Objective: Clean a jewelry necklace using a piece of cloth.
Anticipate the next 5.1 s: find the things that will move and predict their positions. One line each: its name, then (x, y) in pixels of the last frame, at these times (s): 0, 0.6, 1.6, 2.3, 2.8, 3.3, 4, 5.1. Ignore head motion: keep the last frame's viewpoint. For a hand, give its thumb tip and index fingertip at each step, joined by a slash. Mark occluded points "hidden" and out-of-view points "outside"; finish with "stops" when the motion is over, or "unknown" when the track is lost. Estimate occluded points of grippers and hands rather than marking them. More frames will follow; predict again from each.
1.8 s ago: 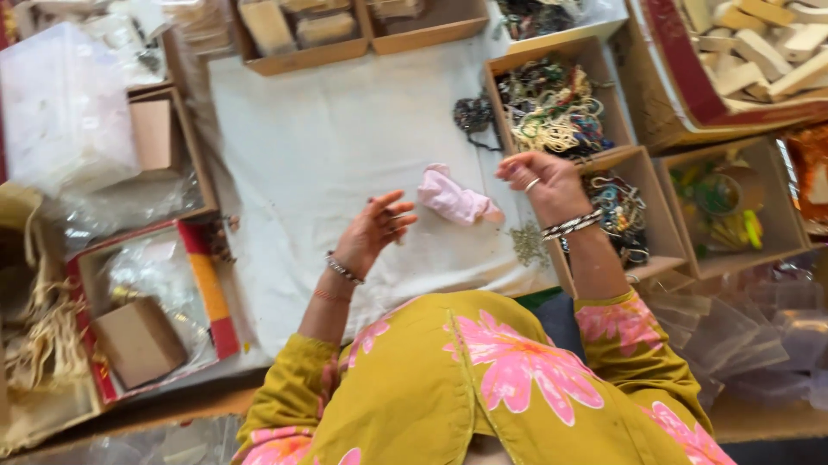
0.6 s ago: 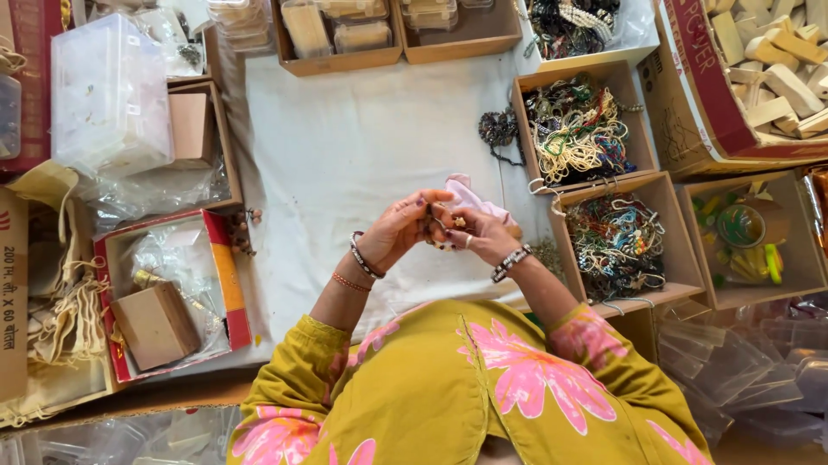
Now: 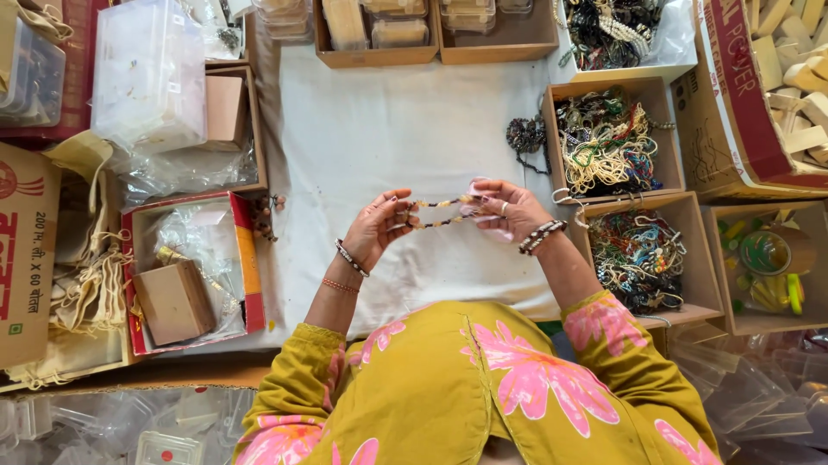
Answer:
pink cloth: (484, 201) (482, 198) (400, 206) (415, 222) (438, 181) (473, 173) (453, 180) (489, 212)
black and amber bead necklace: (440, 212) (428, 209) (443, 204) (449, 207) (436, 227) (444, 222) (439, 224) (465, 206)
left hand: (392, 199)/(407, 192) (420, 251)/(425, 231) (420, 270)/(425, 248) (421, 268)/(426, 243) (422, 267)/(427, 243) (421, 268)/(426, 244) (420, 266)/(426, 243) (453, 197)/(452, 175)
right hand: (485, 198)/(478, 189) (489, 222)/(486, 206) (430, 221)/(415, 216) (440, 226)/(424, 215) (458, 202)/(447, 192) (485, 197)/(478, 187) (457, 220)/(457, 195) (500, 237)/(495, 223)

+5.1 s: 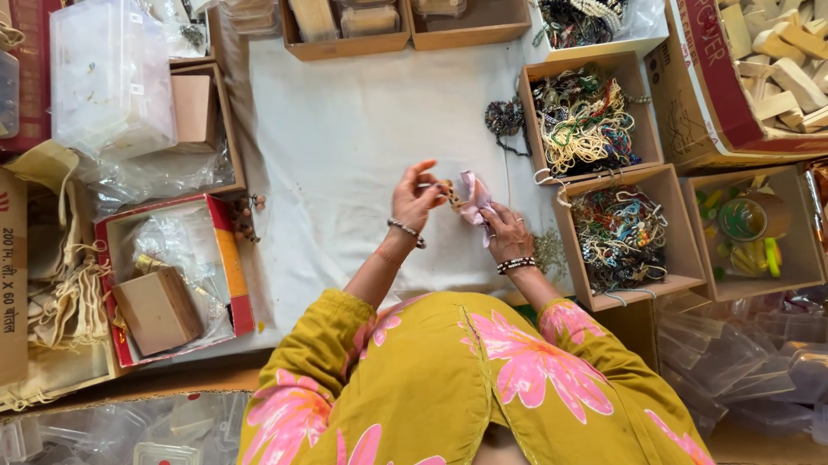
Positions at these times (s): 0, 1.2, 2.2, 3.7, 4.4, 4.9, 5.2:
pink cloth: (475, 200) (445, 161) (463, 194) (397, 196) (394, 200) (403, 180) (438, 175)
black and amber bead necklace: (450, 195) (421, 203) (412, 204) (426, 184) (433, 194) (403, 220) (415, 212)
left hand: (437, 187)/(436, 165) (405, 245)/(407, 223) (397, 240)/(393, 216) (398, 250)/(400, 229) (395, 250)/(397, 234) stops
right hand: (488, 225)/(482, 211) (451, 192)/(448, 173) (478, 226)/(472, 212) (411, 215)/(396, 202) (411, 224)/(393, 216) (421, 210)/(408, 198) (465, 201)/(446, 184)

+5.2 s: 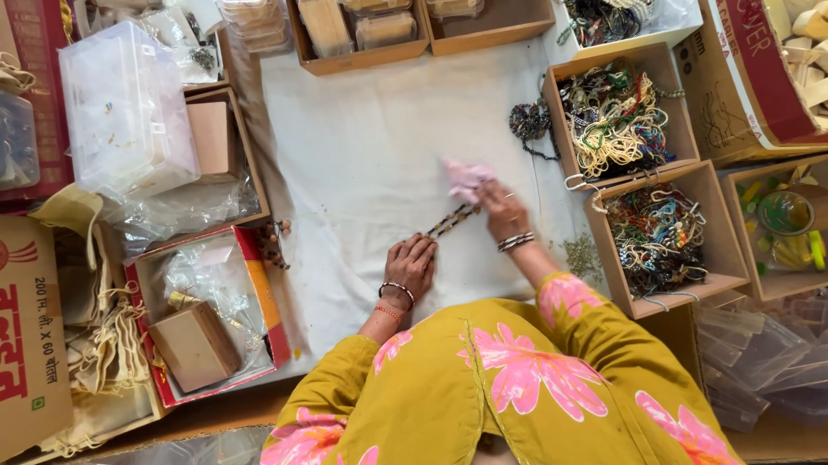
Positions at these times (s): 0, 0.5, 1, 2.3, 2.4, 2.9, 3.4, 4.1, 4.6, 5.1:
pink cloth: (468, 180) (506, 185) (504, 181) (466, 190) (460, 188) (429, 199) (494, 162) (481, 199) (481, 199) (467, 190)
black and amber bead necklace: (452, 221) (476, 198) (457, 208) hidden hidden (475, 189) (462, 208) (454, 230) (454, 230) hidden
left hand: (430, 258)/(434, 242) (471, 198)/(483, 187) (440, 259)/(441, 235) (454, 262)/(456, 223) (445, 262)/(445, 223) (439, 242)/(441, 222) (438, 240)/(439, 224) (570, 367)/(622, 323) (583, 439)/(641, 424) (452, 268)/(454, 231)
right hand: (498, 204)/(477, 189) (518, 211)/(509, 201) (510, 202)/(503, 191) (477, 182)/(480, 153) (471, 203)/(466, 177) (449, 210)/(440, 194) (492, 178)/(495, 175) (647, 13)/(627, 31) unknown

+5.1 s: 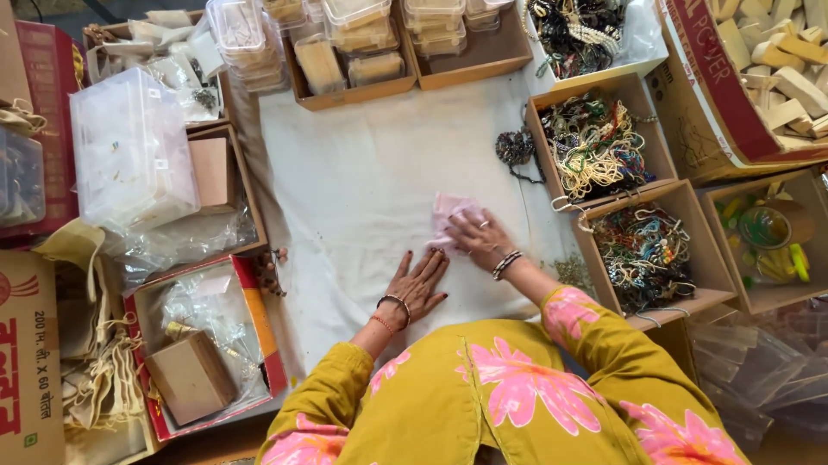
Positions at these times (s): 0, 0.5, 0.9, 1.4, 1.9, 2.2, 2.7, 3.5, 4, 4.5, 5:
pink cloth: (453, 220) (455, 221) (445, 209) (471, 199) (497, 203) (532, 217) stops
black and amber bead necklace: hidden hidden hidden (461, 239) (463, 238) (466, 238) (477, 216) (514, 139) stops
bunch of cream bead strands: (590, 165) (590, 165) (590, 165) (590, 165) (590, 165) (590, 165) (590, 165) (590, 165) (602, 148) (669, 124) (637, 139)
left hand: (445, 295)/(445, 259) (450, 270)/(449, 242) (449, 270)/(448, 252) (444, 266)/(441, 254) (441, 262)/(438, 254) (443, 260)/(439, 255) (442, 263)/(439, 240) (442, 259)/(441, 247) stops
right hand: (461, 245)/(447, 226) (471, 232)/(460, 222) (463, 232)/(455, 216) (481, 224)/(469, 210) (515, 225)/(500, 209) (503, 236)/(502, 220) (483, 193)/(483, 192) (496, 230)/(499, 220) (582, 177)/(592, 162) (688, 112)/(702, 102) (580, 186)/(595, 180)

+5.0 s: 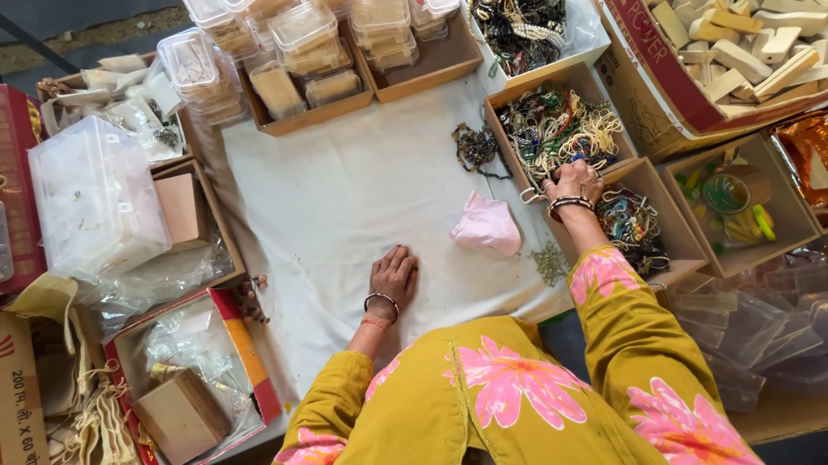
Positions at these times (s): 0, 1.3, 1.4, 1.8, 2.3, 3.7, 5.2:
bunch of cream bead strands: (590, 134) (612, 123) (604, 129) (610, 135) (600, 163) (588, 158) (577, 144)
right hand: (543, 185)/(557, 178) (671, 84)/(672, 85) (647, 100)/(648, 95) (693, 92)/(683, 94) (612, 125)/(606, 123) (607, 128)/(609, 134) (622, 194)/(620, 193)

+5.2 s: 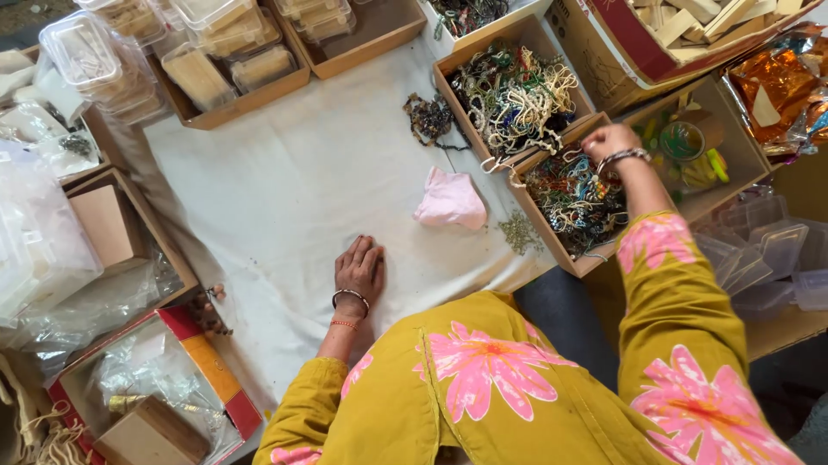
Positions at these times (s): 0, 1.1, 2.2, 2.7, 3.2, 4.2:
blue and multicolored bead strands: (589, 172) (643, 128) (567, 174) (567, 174) (567, 174) hidden
thin pale bead necklace: hidden hidden hidden (564, 191) (614, 126) (446, 187)
left hand: (379, 259)/(379, 249) (379, 260)/(379, 249) (380, 258)/(381, 247) (380, 258)/(380, 248) (378, 257)/(379, 247) (386, 247)/(380, 232)
right hand: (585, 146)/(583, 146) (708, 78)/(707, 80) (599, 183)/(595, 180) (569, 190)/(571, 183) (643, 130)/(634, 123) (499, 147)/(478, 131)

